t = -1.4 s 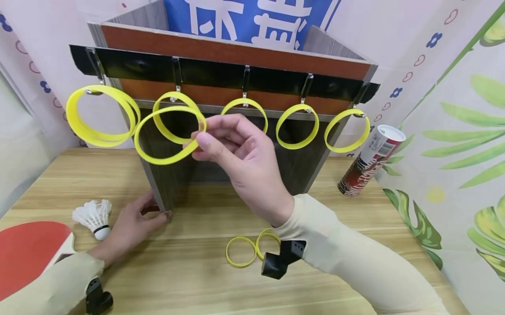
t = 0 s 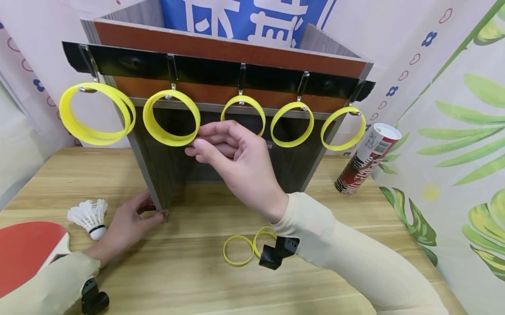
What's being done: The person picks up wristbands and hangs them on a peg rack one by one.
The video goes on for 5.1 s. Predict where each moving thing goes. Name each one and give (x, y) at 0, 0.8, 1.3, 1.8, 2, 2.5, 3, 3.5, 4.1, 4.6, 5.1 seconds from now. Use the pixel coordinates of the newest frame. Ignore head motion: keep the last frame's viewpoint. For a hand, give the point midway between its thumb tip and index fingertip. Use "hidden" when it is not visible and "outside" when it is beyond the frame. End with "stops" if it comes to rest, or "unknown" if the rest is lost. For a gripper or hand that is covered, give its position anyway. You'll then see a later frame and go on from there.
yellow wristband: (266, 242) (266, 242) (266, 242) (266, 241) (267, 241) (266, 241) (265, 236) (251, 223) (247, 183) (243, 129) (238, 115)
right hand: (190, 142) (219, 191) (254, 221) (262, 230) (263, 230) (265, 230) (266, 223) (256, 211) (260, 175) (262, 133) (256, 126)

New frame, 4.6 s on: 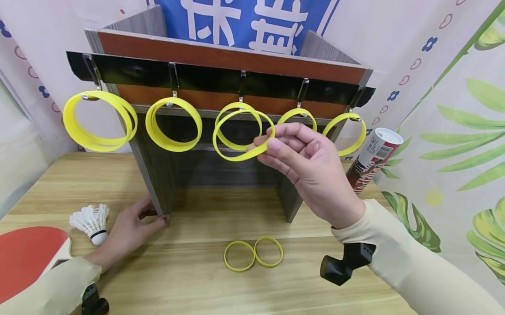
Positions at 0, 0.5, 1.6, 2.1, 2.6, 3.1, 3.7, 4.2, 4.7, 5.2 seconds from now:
yellow wristband: (244, 135) (238, 121) (238, 126) stops
yellow wristband: (268, 251) (268, 251) (268, 251) (268, 251) (268, 251) (268, 251) (272, 255) (270, 248) (267, 234) (294, 167)
right hand: (263, 139) (256, 132) (247, 156) (249, 208) (262, 233) (267, 243) (270, 243) (272, 237) (274, 223) (303, 166)

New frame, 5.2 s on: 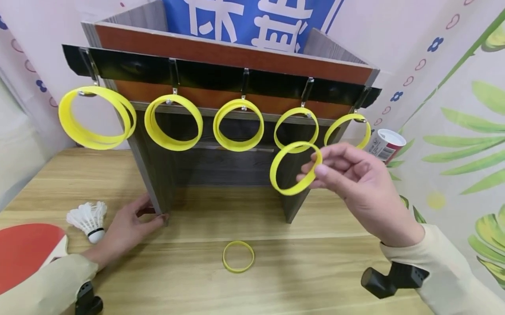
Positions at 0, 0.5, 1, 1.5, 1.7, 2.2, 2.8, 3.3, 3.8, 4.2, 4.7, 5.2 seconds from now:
yellow wristband: (296, 168) (306, 134) (296, 130) stops
yellow wristband: (238, 256) (238, 256) (238, 256) (238, 256) (238, 256) (238, 256) (238, 256) (237, 256) (240, 259) (239, 261) (244, 259) (250, 250)
right hand: (305, 167) (317, 140) (305, 139) (299, 149) (293, 159) (263, 204) (244, 241) (242, 250) (246, 250) (243, 252) (248, 246) (258, 235)

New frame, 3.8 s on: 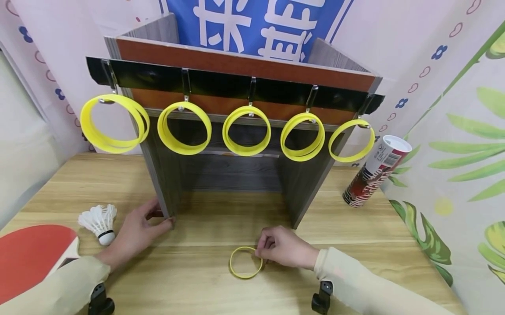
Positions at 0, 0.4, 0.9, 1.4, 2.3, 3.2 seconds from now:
yellow wristband: (246, 262) (245, 264) (250, 262) (254, 254) (330, 172) (355, 141)
right hand: (251, 254) (249, 256) (254, 250) (263, 239) (346, 163) (367, 140)

